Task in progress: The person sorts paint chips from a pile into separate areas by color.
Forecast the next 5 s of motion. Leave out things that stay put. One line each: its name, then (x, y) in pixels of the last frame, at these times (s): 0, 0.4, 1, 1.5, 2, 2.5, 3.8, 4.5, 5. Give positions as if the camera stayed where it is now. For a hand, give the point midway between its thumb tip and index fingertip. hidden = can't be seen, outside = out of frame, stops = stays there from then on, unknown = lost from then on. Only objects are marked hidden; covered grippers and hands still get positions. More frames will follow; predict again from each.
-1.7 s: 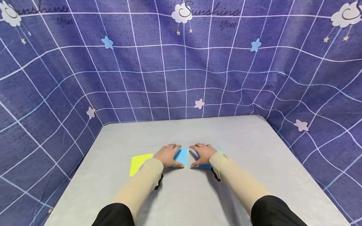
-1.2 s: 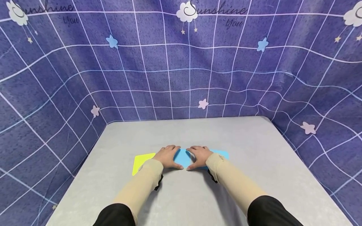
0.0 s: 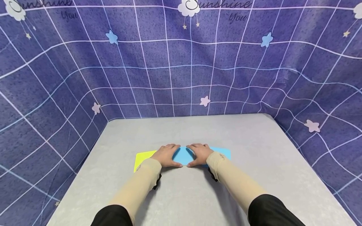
light blue square paint chip: (183, 156) (183, 155) (184, 153) (187, 153) (195, 154) (204, 154) (222, 159) (216, 158) (219, 158)
left hand: (178, 155) (177, 155) (178, 153) (182, 153) (189, 152) (197, 154) (214, 158) (193, 154) (179, 155)
right hand: (183, 156) (182, 155) (183, 154) (187, 154) (194, 154) (203, 155) (221, 160) (212, 158) (194, 157)

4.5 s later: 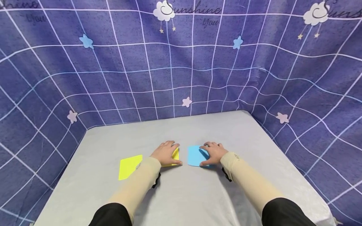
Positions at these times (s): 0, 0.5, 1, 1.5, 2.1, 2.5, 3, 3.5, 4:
left hand: (177, 154) (163, 157) (162, 158) (165, 158) stops
right hand: (196, 156) (179, 157) (172, 158) (170, 157) (170, 158) stops

